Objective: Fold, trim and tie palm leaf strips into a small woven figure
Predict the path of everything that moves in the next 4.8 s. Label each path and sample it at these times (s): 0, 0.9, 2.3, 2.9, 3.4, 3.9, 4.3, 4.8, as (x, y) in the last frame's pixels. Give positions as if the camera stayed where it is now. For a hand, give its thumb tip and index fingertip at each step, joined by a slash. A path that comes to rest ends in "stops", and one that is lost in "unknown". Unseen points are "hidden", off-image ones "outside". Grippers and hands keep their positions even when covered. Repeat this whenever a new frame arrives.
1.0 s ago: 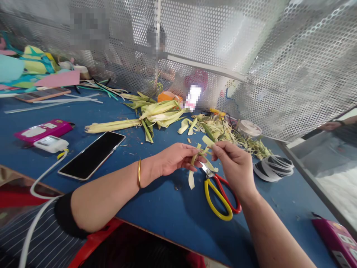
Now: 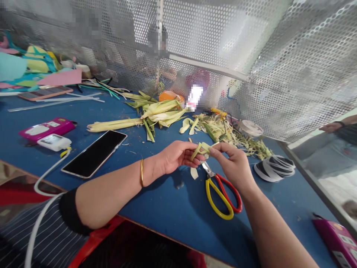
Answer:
woven palm leaf strip figure: (201, 149) (200, 153) (201, 155) (202, 154) (202, 155) (203, 155) (204, 156) (199, 155)
left hand: (197, 146)/(204, 153) (204, 148)/(205, 159) (201, 149)/(207, 161) (200, 149)/(206, 161) (201, 149)/(206, 160) (202, 149)/(206, 161) (203, 150)/(206, 163) (206, 150)/(205, 161)
right hand: (211, 149)/(211, 155) (208, 152)/(208, 156) (207, 152)/(207, 155) stops

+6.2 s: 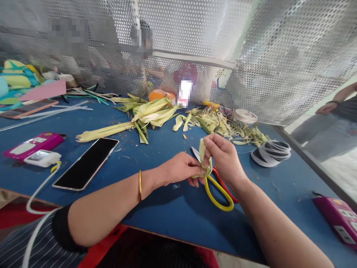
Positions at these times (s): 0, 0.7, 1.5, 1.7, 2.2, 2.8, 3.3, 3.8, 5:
woven palm leaf strip figure: (205, 168) (199, 155) (207, 169) (203, 160) (196, 153) (199, 155) (186, 134) (185, 134) (187, 142)
left hand: (211, 170)/(206, 178) (208, 159)/(197, 163) (209, 177)/(203, 188) (209, 169)/(208, 179) (207, 155)/(202, 170) (202, 151)/(204, 164) (194, 140)/(197, 137) (193, 138)/(197, 137) (198, 143)/(192, 149)
right hand: (203, 137)/(208, 148) (213, 133)/(212, 145) (215, 136)/(213, 145) (212, 135)/(208, 139) (197, 145)/(198, 152) (202, 140)/(206, 151) (190, 152)/(191, 158) (189, 153)/(191, 158) (194, 149)/(194, 150)

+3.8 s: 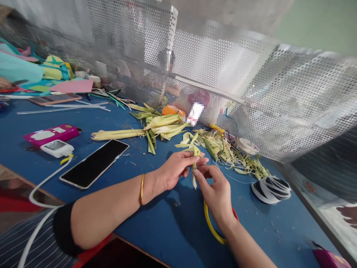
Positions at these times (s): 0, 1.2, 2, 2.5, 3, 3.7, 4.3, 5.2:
woven palm leaf strip figure: (196, 153) (196, 160) (202, 168) (202, 173) (208, 182) (206, 176) (205, 179) (199, 165)
left hand: (204, 158)/(207, 158) (209, 165)/(200, 169) (213, 168)/(202, 179) (213, 182)/(207, 189) (216, 193)/(214, 201) (216, 167)/(217, 191) (211, 178)/(212, 186) (207, 161)/(208, 164)
right hand: (196, 172)/(197, 177) (202, 169)/(200, 169) (206, 165)/(204, 169) (208, 165)/(208, 164) (203, 170)/(204, 172) (219, 159)/(215, 166) (209, 165)/(208, 170) (208, 170)/(204, 169)

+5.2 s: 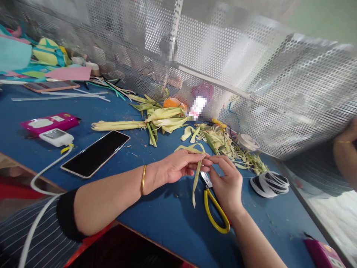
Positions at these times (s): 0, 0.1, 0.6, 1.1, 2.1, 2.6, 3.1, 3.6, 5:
woven palm leaf strip figure: (201, 159) (201, 159) (199, 155) (201, 156) (201, 159) (203, 165) (203, 168) (201, 179) (198, 155)
left hand: (210, 155)/(210, 158) (210, 156)/(210, 158) (207, 156)/(206, 160) (205, 155)/(208, 154) (206, 162)/(207, 160) (211, 167)/(211, 164) (213, 172)/(210, 175) (210, 182)/(208, 187) (207, 155)/(206, 157)
right hand: (209, 164)/(206, 163) (211, 163)/(206, 163) (207, 165)/(204, 167) (201, 166)/(202, 165) (200, 172)/(198, 178) (212, 160)/(209, 164) (208, 160)/(210, 170) (203, 163)/(204, 167) (202, 164)/(203, 175)

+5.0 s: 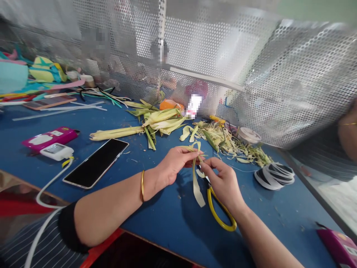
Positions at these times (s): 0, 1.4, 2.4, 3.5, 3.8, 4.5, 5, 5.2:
woven palm leaf strip figure: (197, 154) (191, 148) (206, 159) (201, 161) (199, 161) (191, 154) (195, 158) (197, 159)
left hand: (205, 154)/(205, 155) (197, 147)/(196, 148) (205, 152)/(202, 159) (202, 156)/(201, 160) (206, 164)/(205, 167) (194, 147)/(198, 153) (200, 149)/(203, 156) (204, 153)/(206, 160)
right hand: (201, 163)/(204, 174) (207, 157)/(211, 169) (204, 161)/(211, 173) (201, 160)/(208, 173) (210, 155)/(209, 161) (189, 183)/(189, 189) (192, 176)/(183, 170) (193, 175)/(187, 175)

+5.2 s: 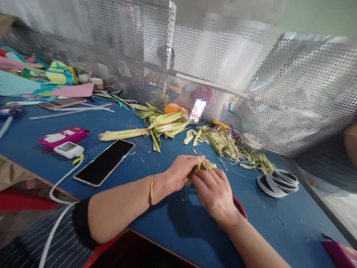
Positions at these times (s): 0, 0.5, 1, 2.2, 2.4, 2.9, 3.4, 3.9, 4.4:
woven palm leaf strip figure: (201, 162) (202, 162) (202, 162) (203, 163) (204, 163) (205, 164) (200, 161) (207, 167) (207, 168)
left hand: (208, 157)/(210, 164) (203, 154)/(207, 160) (203, 153)/(208, 161) (205, 152)/(211, 158) (204, 152)/(211, 159) (206, 158)/(213, 165) (201, 154)/(205, 158) (215, 164)/(204, 175) (210, 164)/(203, 171)
right hand: (197, 178)/(191, 178) (214, 163)/(215, 170) (210, 161)/(212, 169) (210, 158)/(214, 174) (211, 159)/(213, 172) (211, 161)/(215, 173) (210, 165)/(207, 162) (214, 167)/(213, 171) (210, 166)/(211, 174)

